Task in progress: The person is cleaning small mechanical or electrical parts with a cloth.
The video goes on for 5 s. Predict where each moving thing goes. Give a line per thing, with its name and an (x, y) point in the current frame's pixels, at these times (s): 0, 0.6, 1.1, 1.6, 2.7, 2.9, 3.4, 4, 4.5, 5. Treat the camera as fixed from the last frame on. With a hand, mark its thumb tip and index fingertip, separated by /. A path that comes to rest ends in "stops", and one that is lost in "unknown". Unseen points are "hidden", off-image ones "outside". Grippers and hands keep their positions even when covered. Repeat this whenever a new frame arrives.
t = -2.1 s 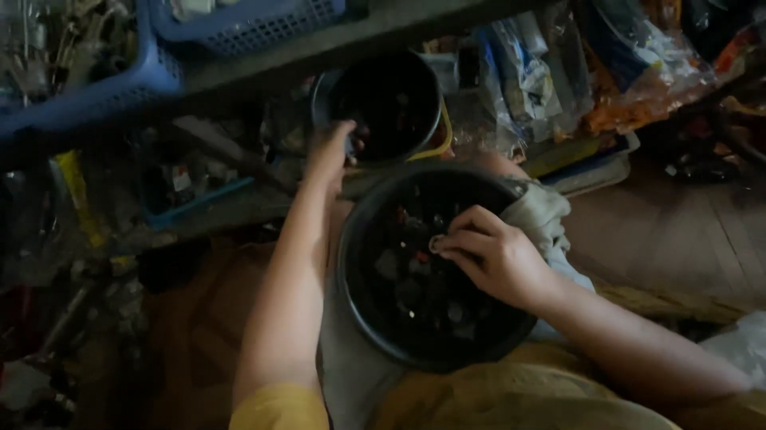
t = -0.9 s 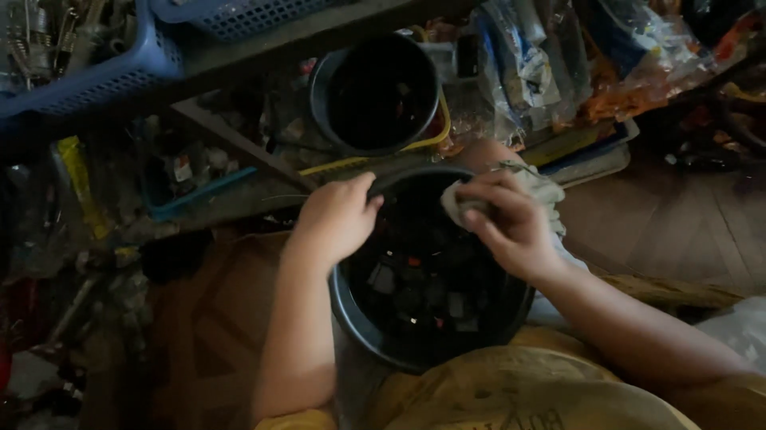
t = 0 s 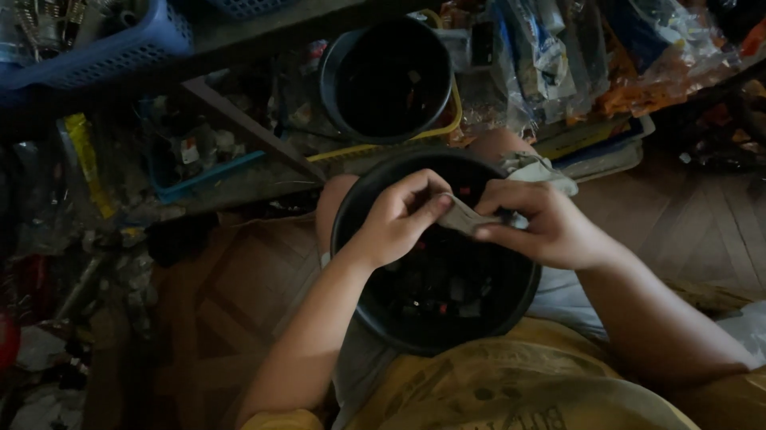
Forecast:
grey cleaning cloth: (469, 217) (506, 157) (541, 190) (529, 191) (524, 198) (528, 197) (524, 188) (536, 198) stops
left hand: (449, 201)/(450, 204) (426, 182)/(418, 176) (417, 201)/(422, 181) (451, 215)/(453, 196) (458, 213)/(440, 207) (458, 217)/(445, 212) (456, 229)/(458, 207) (451, 216)/(445, 195) (428, 184)/(420, 173) (407, 196)/(410, 179)
right hand: (480, 235)/(481, 225) (517, 172)/(510, 122) (469, 194)/(464, 167) (460, 222)/(439, 204) (449, 244)/(439, 205) (464, 230)/(453, 204) (478, 241)/(456, 210) (453, 242)/(440, 196) (478, 198)/(468, 175) (473, 197)/(464, 167)

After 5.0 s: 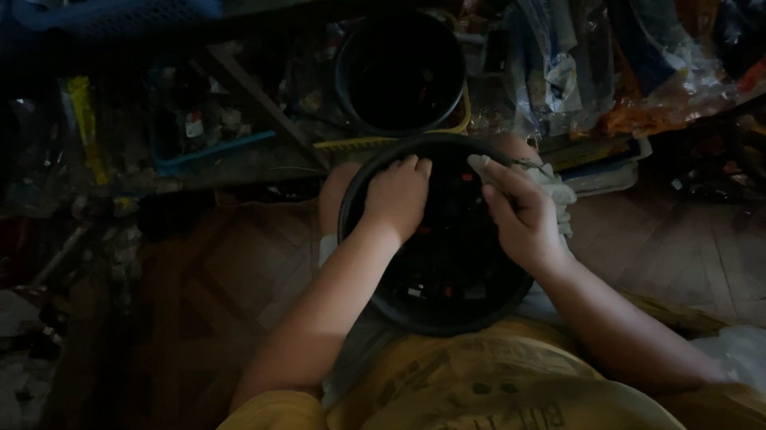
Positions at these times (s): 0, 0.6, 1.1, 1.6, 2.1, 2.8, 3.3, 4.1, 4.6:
black switch with pale face: hidden (417, 173) (425, 188) (424, 186) (432, 201) (435, 179) (432, 180) (433, 184) (436, 186)
left hand: (419, 186)/(423, 170) (436, 175)/(431, 163) (430, 190)/(436, 178) (428, 190)/(433, 173) (450, 213)/(450, 192) (423, 190)/(420, 168) (420, 190)/(426, 170) (433, 196)/(442, 162) (421, 184)/(447, 169)
right hand: (489, 190)/(483, 161) (490, 189)/(485, 163) (472, 215)/(457, 189) (468, 221)/(449, 201) (477, 211)/(461, 191) (484, 204)/(472, 188) (473, 217)/(457, 196) stops

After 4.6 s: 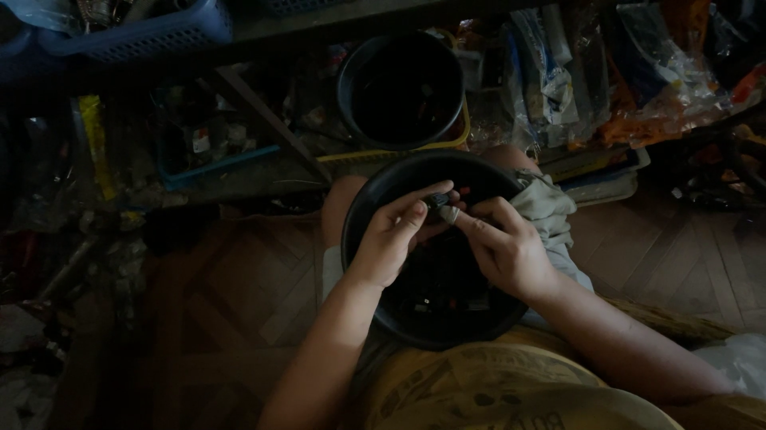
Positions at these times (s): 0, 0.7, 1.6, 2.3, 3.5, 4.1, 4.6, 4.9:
grey cleaning cloth: (545, 209) (545, 209) (544, 207) (546, 208) (552, 197) (557, 198) (546, 207) (547, 207)
black switch with pale face: (436, 203) (440, 198) (432, 200) (440, 198) (376, 197) hidden hidden hidden
small black connector: hidden hidden hidden hidden hidden hidden (428, 190) (433, 214)
left hand: (422, 202)/(446, 186) (434, 212)/(444, 178) (426, 210)/(433, 175) (438, 217)/(444, 180) (399, 193)/(395, 186) (408, 224)/(407, 188) (428, 201)/(421, 184) (450, 222)/(447, 205)
right hand: (471, 231)/(455, 212) (471, 230)/(456, 208) (472, 226)/(458, 204) (477, 224)/(462, 204) (498, 200)/(494, 183) (501, 202)/(496, 181) (473, 229)/(452, 211) (476, 220)/(453, 197)

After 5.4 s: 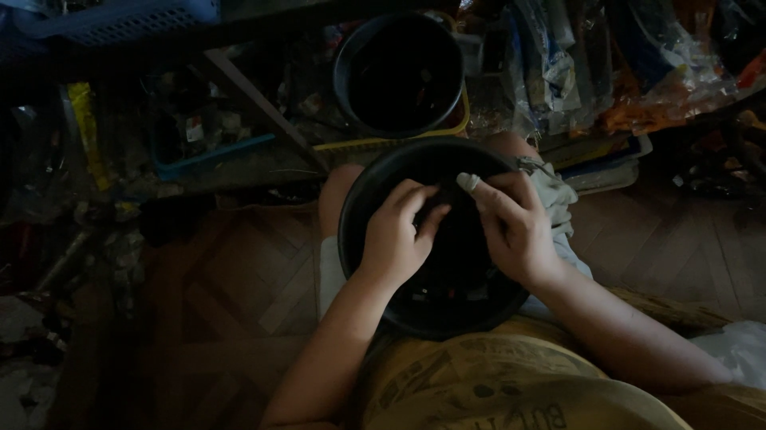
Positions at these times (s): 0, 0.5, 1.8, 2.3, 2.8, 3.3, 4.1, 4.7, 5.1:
grey cleaning cloth: (552, 195) (549, 197) (550, 196) (547, 195) (550, 191) (559, 188) (522, 171) (546, 198) (549, 197)
small black connector: (443, 197) (443, 200) (452, 193) (451, 194) (455, 208) (411, 214) hidden hidden hidden
left hand: (445, 209)/(437, 192) (440, 223)/(435, 191) (453, 212)/(461, 178) (451, 212)/(461, 177) (447, 211)/(456, 193) (410, 191)/(424, 182) (444, 213)/(457, 193) (419, 187)/(428, 170) (414, 187)/(422, 162)
right hand: (484, 202)/(468, 178) (476, 223)/(448, 207) (476, 221)/(464, 204) (474, 218)/(461, 199) (474, 227)/(481, 194) (489, 204)/(502, 183) (506, 189)/(520, 163) (460, 225)/(445, 197) (468, 225)/(449, 199)

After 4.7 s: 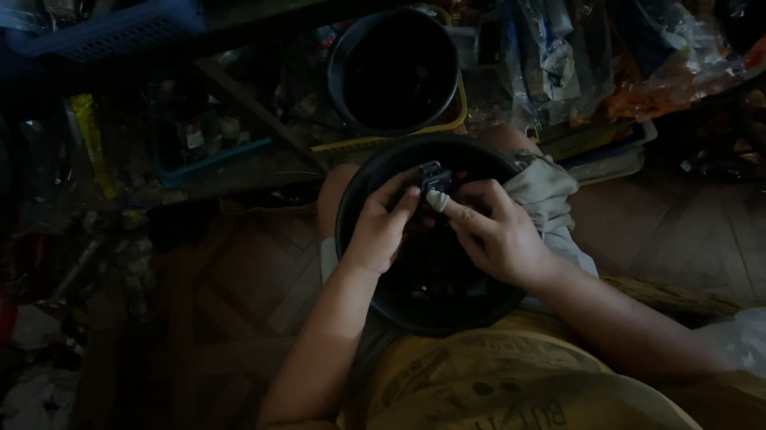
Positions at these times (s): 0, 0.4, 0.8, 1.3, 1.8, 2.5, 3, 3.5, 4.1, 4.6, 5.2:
grey cleaning cloth: (541, 195) (544, 194) (550, 189) (550, 189) (546, 191) (550, 188) (549, 186) stops
black rectangular rocker switch: (434, 183) (423, 177) (437, 183) (435, 189) (430, 185) (439, 199) (463, 213) (458, 204) (431, 183) (459, 208) (460, 199)
left hand: (414, 188)/(423, 171) (408, 188)/(417, 163) (424, 191)/(435, 166) (426, 198)/(439, 169) (431, 199)/(433, 168) (418, 187)/(445, 170) (444, 209)/(456, 202) (455, 218)/(464, 183) (438, 199)/(434, 174) (449, 216)/(446, 202) (458, 218)/(453, 188)
right hand: (456, 224)/(439, 198) (464, 225)/(444, 199) (469, 212)/(460, 182) (471, 213)/(461, 189) (471, 226)/(450, 204) (470, 217)/(471, 184) (466, 231)/(476, 195) (468, 222)/(476, 187) (479, 201)/(489, 170) (468, 223)/(473, 181) (472, 216)/(475, 194)

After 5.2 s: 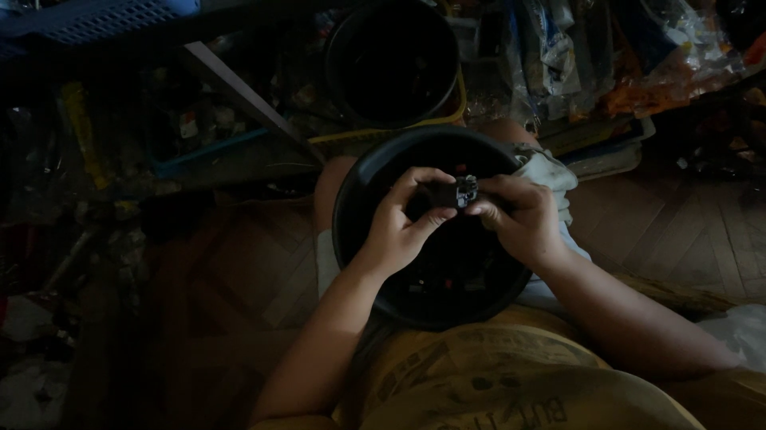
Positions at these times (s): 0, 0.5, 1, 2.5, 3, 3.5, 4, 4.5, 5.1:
grey cleaning cloth: (547, 176) (551, 179) (547, 182) (542, 185) (545, 185) (534, 158) (553, 161) (549, 170) (549, 170)
black rectangular rocker switch: (458, 192) (457, 197) (439, 197) (377, 102) hidden hidden hidden hidden hidden
small black and silver part: hidden hidden hidden hidden hidden hidden (447, 167) (461, 188) (456, 189)
left hand: (456, 211)/(452, 181) (454, 211)/(451, 194) (445, 199)/(440, 187) (376, 78)/(377, 81) (414, 75)/(415, 62) (423, 185)/(430, 164) (447, 179)/(442, 165) (454, 195)/(449, 182) (458, 199)/(463, 172)
right hand: (470, 209)/(474, 187) (465, 216)/(468, 185) (455, 219)/(458, 180) (445, 239)/(429, 229) (449, 224)/(439, 203) (496, 171)/(501, 159) (485, 185)/(504, 140) (467, 204)/(493, 182) (469, 204)/(491, 190)

